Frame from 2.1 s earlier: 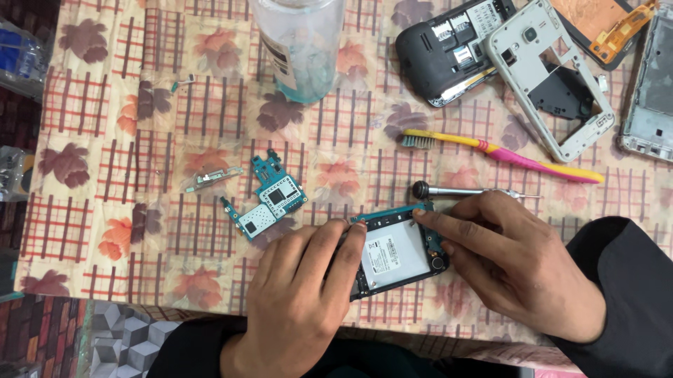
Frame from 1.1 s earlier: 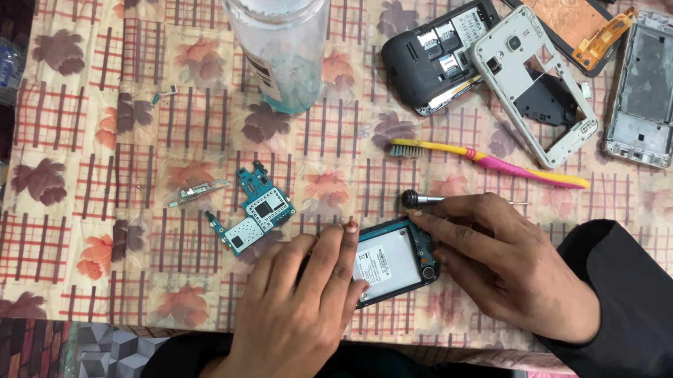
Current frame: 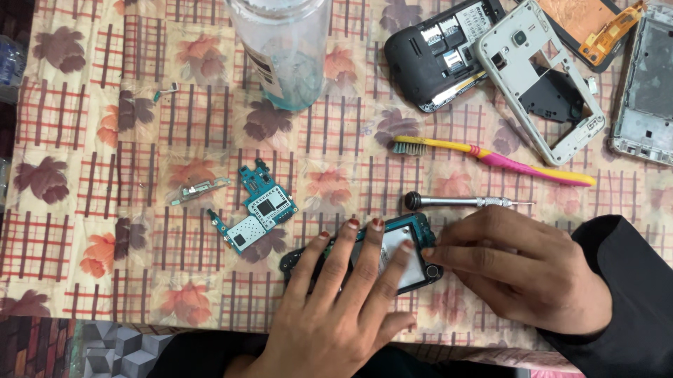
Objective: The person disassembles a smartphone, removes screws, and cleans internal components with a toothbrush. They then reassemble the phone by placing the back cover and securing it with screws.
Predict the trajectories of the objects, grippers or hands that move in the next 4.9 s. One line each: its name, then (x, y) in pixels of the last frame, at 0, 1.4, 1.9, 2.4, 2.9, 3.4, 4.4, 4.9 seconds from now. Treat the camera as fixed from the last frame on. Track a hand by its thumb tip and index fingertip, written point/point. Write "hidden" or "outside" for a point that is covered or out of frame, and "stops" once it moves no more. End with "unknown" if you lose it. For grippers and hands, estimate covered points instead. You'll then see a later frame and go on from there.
black phone chassis with white label: (373, 260) (366, 262) (365, 265) (366, 264) (360, 265) (351, 264) stops
teal phone motherboard: (259, 210) (259, 210) (259, 210) (259, 210) (259, 210) (260, 193) (301, 288) (261, 332)
silver precision screwdriver: (463, 202) (463, 202) (463, 202) (463, 202) (463, 202) (463, 202) (442, 198) (438, 194)
left hand: (412, 319)/(396, 246) (431, 354)/(413, 261) (429, 352)/(409, 254) (412, 328)/(394, 256) (324, 283)/(302, 230) (259, 240)/(265, 198) (295, 275)/(305, 237) (251, 304)/(268, 268)
right hand: (448, 266)/(437, 250) (450, 266)/(441, 249) (453, 286)/(447, 260) (451, 279)/(443, 262) (447, 275)/(436, 251) (450, 250)/(436, 228) (470, 210)/(451, 183) (473, 212)/(453, 183)

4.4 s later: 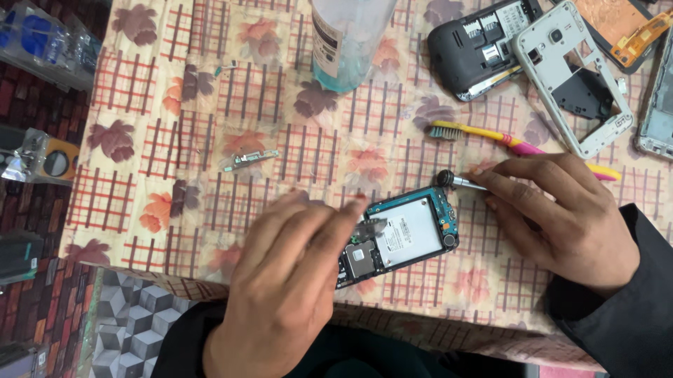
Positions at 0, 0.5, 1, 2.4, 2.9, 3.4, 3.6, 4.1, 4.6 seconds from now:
black phone chassis with white label: (389, 237) (389, 237) (384, 239) (383, 242) (382, 242) (386, 250) (401, 256) (433, 248) (434, 246)
teal phone motherboard: (366, 228) (332, 260) (353, 269) (352, 264) (354, 264) (357, 256) (379, 258) (403, 242) (398, 225)
silver precision screwdriver: (471, 185) (466, 183) (469, 182) (468, 184) (467, 184) (488, 166) (495, 172) (500, 184) (501, 175)
left hand: (334, 241)/(352, 201) (288, 267)/(311, 231) (364, 307)/(364, 246) (352, 302)/(364, 239) (362, 300)/(371, 223) (335, 305)/(341, 253) (352, 297)/(364, 252) (366, 273)/(395, 234) (442, 360)/(419, 263)
right hand: (494, 201)/(481, 172) (497, 203)/(481, 174) (499, 199)/(480, 169) (498, 203)/(482, 172) (495, 203)/(480, 172) (500, 185)/(497, 164) (523, 176)/(512, 156) (537, 165)/(534, 140) (503, 188)/(504, 155)

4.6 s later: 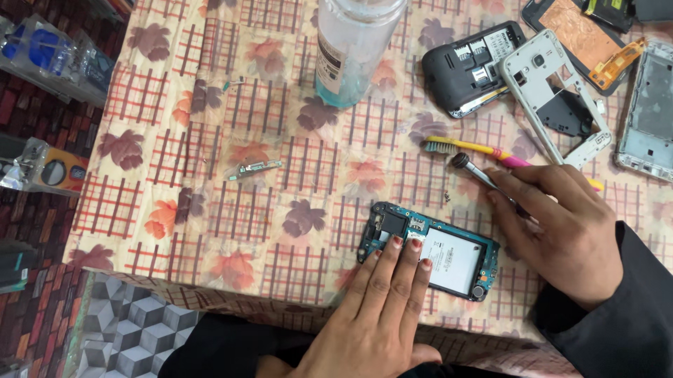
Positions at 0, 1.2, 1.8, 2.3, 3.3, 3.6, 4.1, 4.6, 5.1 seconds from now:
black phone chassis with white label: (431, 251) (429, 253) (429, 252) (446, 270) (441, 270) (446, 253) (449, 254) stops
silver precision screwdriver: (490, 183) (637, 139) (618, 187) (501, 322) (514, 325) (524, 306) (533, 284) stops
white phone back frame: (554, 100) (554, 100) (586, 93) (425, 258) (439, 270) (443, 255) stops
left hand: (442, 361)/(418, 266) (431, 318)/(413, 263) (429, 327)/(409, 257) (380, 319)/(375, 242) (374, 276)/(384, 245) (368, 260)/(381, 237) (399, 268)/(377, 257) (394, 273)/(406, 244) (397, 270)/(405, 240)
right hand: (493, 195)/(492, 165) (604, 114)/(609, 107) (557, 167)/(617, 107) (459, 312)/(472, 247) (472, 288)/(479, 257) (488, 272)/(499, 241) (496, 260)/(526, 211) (499, 259)/(530, 216) (494, 253)/(507, 219)

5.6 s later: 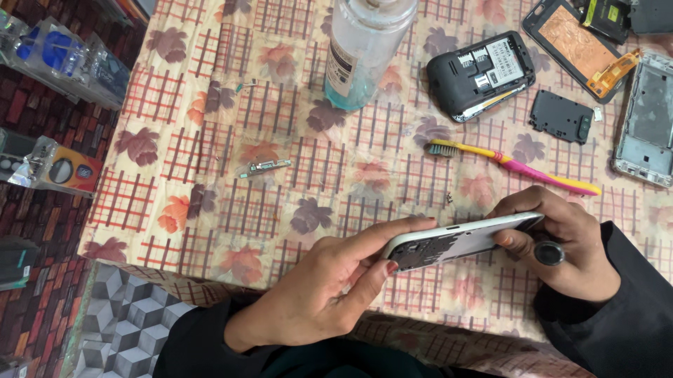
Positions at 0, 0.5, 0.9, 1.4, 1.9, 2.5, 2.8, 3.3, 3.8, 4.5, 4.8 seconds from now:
black phone chassis with white label: (461, 245) (457, 248) (465, 254) (463, 255) (468, 255) (465, 229) (467, 228) (462, 249) (459, 248) (459, 253) (448, 242)
silver precision screwdriver: (548, 253) (535, 269) (526, 288) (525, 297) (584, 223) (593, 232) (595, 224) (556, 275) (551, 286) (549, 292) (534, 255)
white phone back frame: (461, 229) (457, 240) (462, 260) (461, 260) (467, 244) (465, 225) (467, 222) (462, 241) (459, 241) (459, 246) (446, 217)
left hand: (390, 270)/(426, 221) (399, 269)/(420, 229) (414, 282)/(434, 262) (411, 279)/(433, 264) (412, 298)/(433, 255) (400, 266)/(409, 228) (395, 271)/(412, 224) (392, 265)/(400, 230) (379, 256)/(392, 216) (388, 257)/(401, 229) (401, 260)/(409, 199)
right hand: (502, 237)/(501, 221) (497, 251)/(496, 234) (495, 270)/(499, 233) (493, 265)/(503, 229) (528, 206)/(520, 200) (539, 204)/(528, 198) (538, 202)/(525, 192) (501, 247)/(503, 224) (497, 254)/(496, 228) (500, 252)/(499, 228) (491, 227)/(498, 194)

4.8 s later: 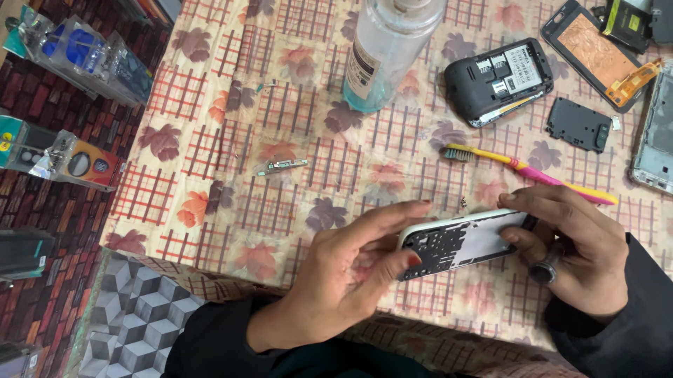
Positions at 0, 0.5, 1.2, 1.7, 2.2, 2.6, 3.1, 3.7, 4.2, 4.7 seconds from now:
black phone chassis with white label: (463, 247) (492, 254) (522, 263) (519, 255) (522, 245) (537, 245) (534, 243) (519, 242) (511, 261) (511, 263)
silver precision screwdriver: (549, 262) (500, 365) (494, 366) (477, 367) (440, 344) (438, 343) (452, 363) (486, 336) (479, 371) (458, 365)
white phone back frame: (461, 222) (481, 226) (514, 254) (509, 247) (510, 235) (526, 236) (525, 239) (510, 246) (503, 271) (503, 271)
left hand: (416, 262)/(425, 202) (434, 330)/(473, 249) (464, 350)/(492, 287) (454, 347)/(489, 272) (454, 359)/(463, 249) (461, 350)/(462, 246) (432, 342)/(472, 251) (442, 288)/(444, 251) (460, 309)/(454, 274) (444, 300)/(457, 272)
right hand: (505, 233)/(513, 201) (452, 328)/(456, 298) (458, 355)/(453, 309) (471, 351)/(458, 309) (439, 323)/(438, 285) (435, 312)/(442, 283) (423, 302)/(446, 301) (459, 282)/(468, 256) (459, 304)/(470, 308) (459, 294)/(465, 316)

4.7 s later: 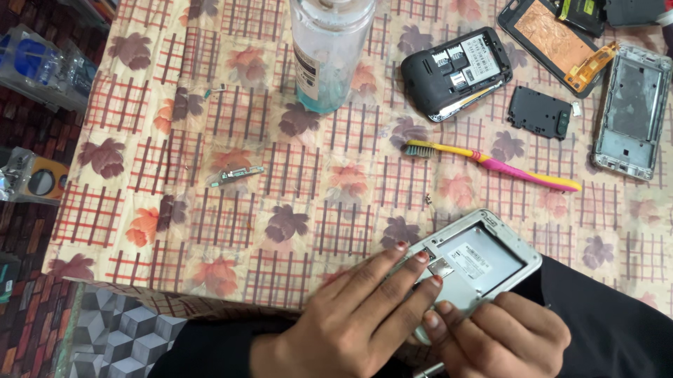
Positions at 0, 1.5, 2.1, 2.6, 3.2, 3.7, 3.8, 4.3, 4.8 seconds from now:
black phone chassis with white label: (478, 265) (432, 270) (430, 267) (434, 268) (444, 265) (442, 277) (443, 277) (441, 278) (446, 273)
silver precision screwdriver: (431, 371) (512, 173) (503, 202) (502, 201) (533, 243) (510, 278) (507, 282) (498, 275) (458, 280)
white phone back frame: (471, 273) (424, 269) (422, 266) (427, 268) (438, 265) (438, 277) (439, 277) (437, 278) (444, 273)
left hand: (413, 307)/(425, 278) (385, 316)/(388, 244) (377, 321)/(379, 240) (383, 323)/(388, 242) (401, 329)/(408, 224) (418, 333)/(416, 230) (420, 334)/(418, 230) (418, 335)/(421, 233) (418, 336)/(408, 225)
right hand: (431, 297)/(437, 320) (500, 179)/(565, 137) (473, 222)/(546, 179) (479, 224)/(541, 184) (477, 254)/(474, 218) (546, 274)/(463, 273) (551, 279)/(467, 272) (537, 275)/(467, 269) (426, 280)/(451, 240)

